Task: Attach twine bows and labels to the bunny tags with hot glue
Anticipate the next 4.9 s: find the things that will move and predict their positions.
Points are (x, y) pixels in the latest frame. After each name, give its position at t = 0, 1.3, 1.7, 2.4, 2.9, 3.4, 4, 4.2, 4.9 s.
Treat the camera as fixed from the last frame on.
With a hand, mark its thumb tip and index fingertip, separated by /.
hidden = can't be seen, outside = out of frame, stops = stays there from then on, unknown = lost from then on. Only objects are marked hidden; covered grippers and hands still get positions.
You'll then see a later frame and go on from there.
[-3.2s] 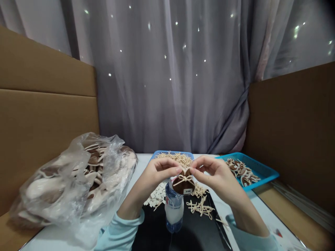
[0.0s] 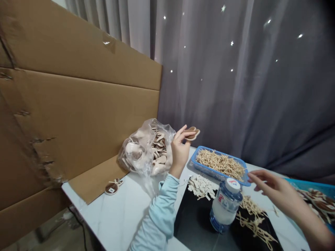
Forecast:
plain brown bunny tag: (191, 133) (223, 151) (248, 156) (248, 173) (244, 177) (245, 177) (241, 170) (239, 168) (234, 164)
left hand: (191, 137)/(194, 133) (228, 154)/(221, 147) (250, 162)/(243, 157) (247, 182)/(246, 165) (242, 184)/(242, 172) (244, 181)/(239, 176) (240, 170)/(236, 170) (234, 167)/(232, 169) (231, 164)/(226, 164)
right hand: (251, 173)/(249, 174) (234, 189)/(234, 191) (254, 167)/(251, 161) (253, 175)/(242, 173) (249, 179)/(237, 174) (248, 180)/(243, 183) (293, 180)/(291, 186) (269, 201)/(260, 198) (241, 206)/(236, 205)

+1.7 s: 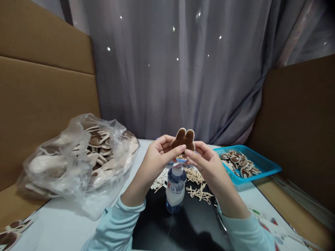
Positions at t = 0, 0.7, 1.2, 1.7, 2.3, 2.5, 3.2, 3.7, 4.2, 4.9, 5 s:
plain brown bunny tag: (184, 142) (179, 160) (176, 165) (177, 165) (175, 158) (172, 157) (169, 153) (129, 179) (121, 234) (187, 244) (187, 242)
left hand: (185, 147)/(181, 144) (175, 170)/(181, 151) (171, 173)/(179, 158) (175, 168)/(176, 163) (171, 159)/(172, 158) (165, 157)/(167, 159) (165, 155)/(164, 155) (115, 203)/(129, 180) (113, 241)/(117, 234) (192, 247)/(190, 245) (189, 247)/(189, 245)
right hand: (187, 150)/(187, 145) (181, 160)/(174, 161) (176, 167)/(170, 163) (175, 168)/(175, 171) (212, 154)/(212, 159) (206, 173)/(201, 172) (190, 184)/(187, 185) (176, 215)/(186, 229) (159, 222)/(160, 220) outside outside

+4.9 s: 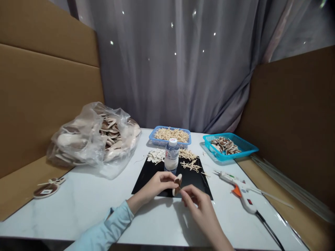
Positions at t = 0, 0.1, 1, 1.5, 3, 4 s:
plain brown bunny tag: (177, 185) (177, 185) (176, 192) (176, 182) (175, 184) (176, 192)
left hand: (180, 186)/(179, 186) (179, 186)/(179, 186) (179, 194)/(176, 193) (176, 184)/(177, 183) (176, 185)/(177, 183) (175, 193)/(176, 191)
right hand: (181, 192)/(179, 199) (184, 188)/(182, 196) (180, 179)/(180, 183) (180, 187)/(175, 191) (181, 181)/(181, 188) (179, 168)/(174, 173)

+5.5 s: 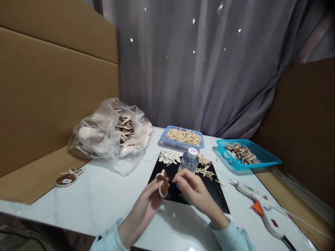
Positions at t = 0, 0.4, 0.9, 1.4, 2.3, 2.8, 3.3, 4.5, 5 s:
plain brown bunny tag: (164, 184) (168, 190) (167, 187) (169, 189) (171, 203) (178, 210) (183, 213) (187, 217) (195, 228)
left hand: (164, 182)/(165, 177) (169, 189)/(169, 183) (168, 185)/(171, 183) (172, 192)/(173, 191) (171, 198)/(175, 195) (178, 205)/(181, 201) (181, 207)/(184, 199) (184, 211)/(183, 202) (193, 225)/(186, 223)
right hand: (178, 178)/(175, 183) (178, 174)/(167, 173) (171, 178)/(184, 191) (172, 184)/(181, 199) (194, 216)/(193, 201) (194, 211)/(186, 211) (192, 205)/(188, 217) (190, 209)/(190, 218) (195, 220)/(197, 222)

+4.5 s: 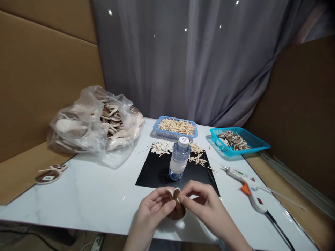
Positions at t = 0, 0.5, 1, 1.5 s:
plain brown bunny tag: (176, 205) (185, 215) (189, 205) (182, 203)
white hot glue gun with orange trigger: (250, 185) (250, 185) (250, 185) (259, 187)
left hand: (174, 199)/(174, 191) (182, 211)/(176, 210) (190, 202)/(181, 198) (183, 195)/(178, 192)
right hand: (180, 197)/(179, 205) (183, 207)/(187, 209) (257, 189)/(265, 195) (254, 188)/(263, 201)

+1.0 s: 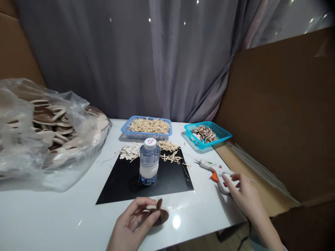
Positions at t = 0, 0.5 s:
left hand: (160, 209)/(152, 207) (153, 204)/(149, 200)

